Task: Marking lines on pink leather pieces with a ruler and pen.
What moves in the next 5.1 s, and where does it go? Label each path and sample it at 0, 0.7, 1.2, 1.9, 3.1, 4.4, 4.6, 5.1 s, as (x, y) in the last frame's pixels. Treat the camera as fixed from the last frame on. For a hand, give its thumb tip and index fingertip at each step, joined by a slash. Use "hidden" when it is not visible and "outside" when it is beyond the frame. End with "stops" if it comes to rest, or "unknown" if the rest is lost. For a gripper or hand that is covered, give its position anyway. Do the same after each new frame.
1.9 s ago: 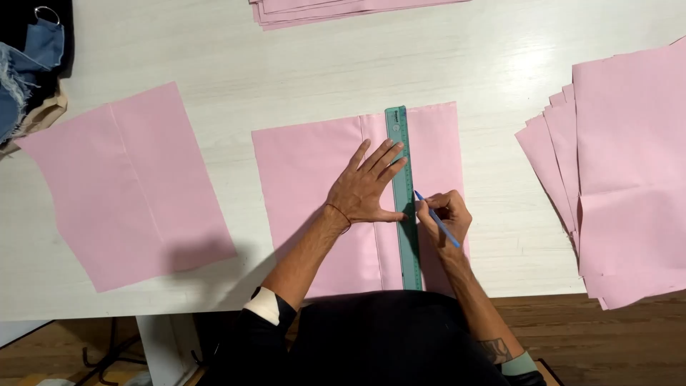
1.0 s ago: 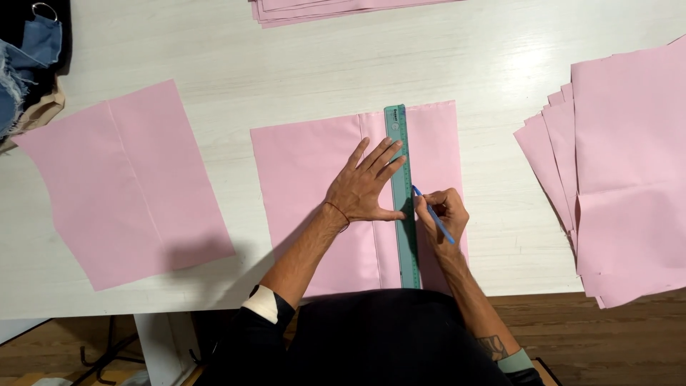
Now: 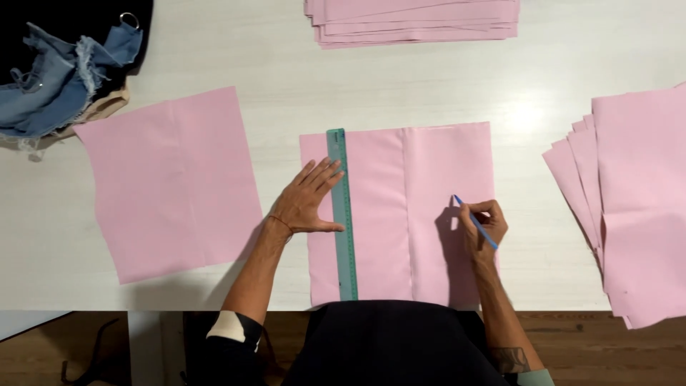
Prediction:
green plastic ruler: (343, 217) (337, 216) (339, 213) (341, 214) (396, 212) (401, 208) (403, 209) (407, 212)
blue ballpoint pen: (475, 222) (446, 221) (370, 224) (373, 221) (465, 245) (471, 246) (472, 246) (367, 198)
left hand: (346, 234)/(342, 171) (342, 235)/(337, 173) (344, 233)/(337, 169) (346, 231)/(340, 167) (393, 260)/(377, 223) (399, 264)/(379, 220) stops
right hand: (464, 204)/(470, 211) (434, 199)/(440, 207) (357, 208)/(367, 214) (360, 204)/(368, 210) (475, 228)/(467, 210) (484, 227)/(473, 209) (484, 228)/(474, 209) (362, 196)/(362, 192)

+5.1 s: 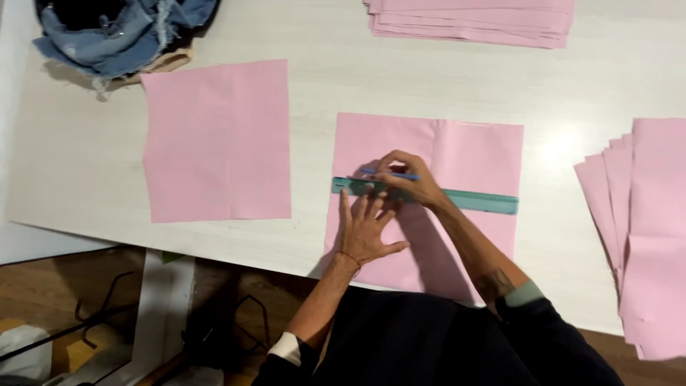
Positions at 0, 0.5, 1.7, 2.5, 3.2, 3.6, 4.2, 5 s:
green plastic ruler: (426, 196) (425, 195) (422, 191) (378, 133) (333, 127) (324, 129) (323, 121) (316, 135)
blue ballpoint pen: (389, 174) (361, 171) (497, 207) outside (586, 84) (497, 2) outside (413, 200)
pink leather piece with seam: (424, 206) (424, 206) (403, 198) outside outside stops
pink leather piece with seam: (474, 9) (474, 9) (474, 9) (474, 9) (474, 9) (474, 9) outside (436, 172)
left hand: (410, 246)/(395, 204) (409, 247)/(387, 215) (379, 218)/(374, 204) (340, 179)/(338, 171) (301, 175)/(296, 168) (295, 176)/(289, 168) (292, 172)/(287, 164) (289, 199)/(284, 189)
right hand: (384, 171)/(385, 168) (352, 172)/(357, 171) (466, 214)/(490, 210) outside (567, 85)/(579, 72) (492, 10)/outside outside/(524, 0) (414, 201)/(412, 191)

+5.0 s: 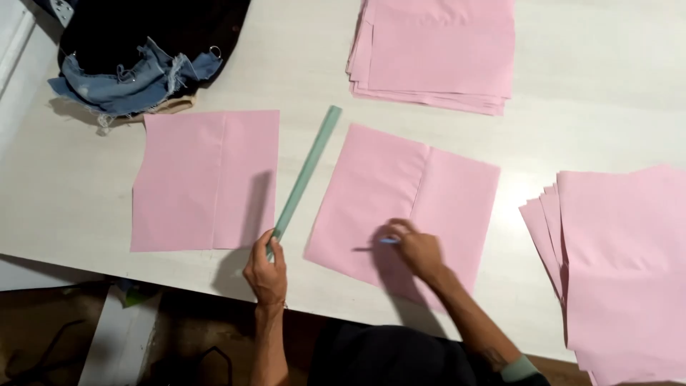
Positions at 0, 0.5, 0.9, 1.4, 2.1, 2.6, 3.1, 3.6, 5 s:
green plastic ruler: (302, 181) (417, 245) (428, 269) (416, 250) (424, 243) (426, 234) stops
blue ballpoint pen: (388, 241) (418, 264) (479, 301) (436, 312) (446, 308) (459, 305) (460, 302) (461, 303) (460, 242)
pink leather piece with seam: (407, 214) (390, 238) (397, 235) stops
left hand: (274, 239)/(270, 229) (369, 225)/(378, 224) (412, 241)/(416, 242) (426, 254)/(422, 218) (427, 249)/(429, 212) (430, 245)/(432, 208) stops
right hand: (389, 243)/(388, 233) (421, 277)/(411, 241) (477, 300)/(471, 282) (436, 306)/(435, 286) (452, 301)/(450, 280) (470, 287)/(466, 278) (465, 286)/(464, 278) (468, 289)/(465, 278) (450, 229)/(454, 230)

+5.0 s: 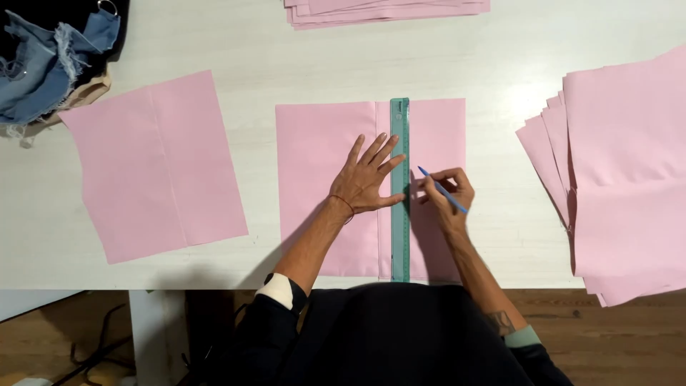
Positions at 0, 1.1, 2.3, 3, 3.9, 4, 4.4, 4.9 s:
green plastic ruler: (400, 191) (401, 187) (401, 190) (390, 188) (314, 184) stops
blue ballpoint pen: (442, 190) (428, 196) (427, 196) (438, 193) (450, 188) (427, 187) (346, 191) (346, 191)
left hand: (404, 199)/(402, 154) (404, 204)/(400, 150) (403, 202)/(400, 150) (395, 196)/(391, 145) (320, 195)/(310, 142) stops
right hand: (430, 177)/(434, 177) (417, 180)/(426, 186) (415, 180)/(426, 189) (426, 176)/(435, 184) (438, 169)/(445, 179) (417, 167)/(423, 178) (335, 177)/(344, 182) (336, 176)/(345, 183)

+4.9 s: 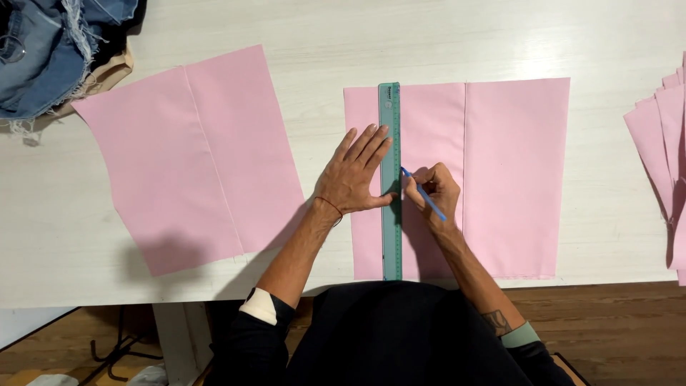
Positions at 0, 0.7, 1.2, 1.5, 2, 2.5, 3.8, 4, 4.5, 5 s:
green plastic ruler: (390, 183) (398, 193) (447, 202) (447, 199) (448, 191) (450, 189) (450, 186) (447, 183) (447, 191) (451, 201)
blue ballpoint pen: (423, 193) (520, 204) (514, 228) (510, 229) (515, 233) (516, 232) (376, 171) (394, 167) (677, 181) (537, 222)
pink leather piece with seam: (456, 182) (456, 182) (456, 182) (456, 182) (456, 182) (456, 182) (456, 182) (456, 182) (456, 182) (433, 191)
left hand: (397, 201)/(389, 137) (400, 198)/(367, 149) (433, 238)/(402, 199) (436, 247)/(420, 207) (438, 243)/(422, 203) (439, 243)/(423, 200) (430, 240)/(405, 210) (433, 236)/(409, 200) (435, 240)/(418, 199) (408, 231)/(402, 214)
right hand: (411, 176)/(423, 185) (509, 183)/(514, 177) (523, 219)/(518, 204) (523, 212)/(518, 194) (528, 217)/(522, 198) (532, 215)/(524, 194) (366, 175)/(371, 169) (384, 172)/(390, 167) (655, 176)/(650, 174) (511, 223)/(524, 212)

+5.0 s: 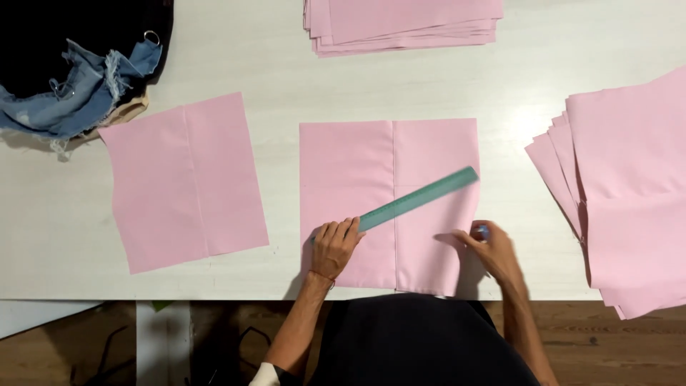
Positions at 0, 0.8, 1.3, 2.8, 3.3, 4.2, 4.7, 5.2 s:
green plastic ruler: (397, 207) (365, 155) (347, 153) (277, 135) (433, 219) (420, 199) (424, 199) (419, 202)
blue ballpoint pen: (483, 232) outside (636, 149) (416, 235) (536, 219) (515, 216) (518, 226) (502, 230)
pink leather piece with seam: (390, 206) (683, 166) (684, 205) stops
pink leather piece with seam: (411, 16) (411, 16) (411, 16) (399, 149) (427, 224) stops
left hand: (362, 234)/(354, 218) (330, 204)/(326, 195) (316, 205)/(312, 196) (275, 206)/(268, 199) (391, 230)/(391, 221) (405, 247)/(388, 212) (403, 246)/(391, 209) (408, 231)/(390, 193)
right hand: (458, 232)/(474, 225) outside (600, 148)/(622, 148) (418, 223)/(405, 221) (526, 209)/(515, 202) (522, 201)/(517, 192) (522, 211)/(516, 204) (490, 226)/(494, 219)

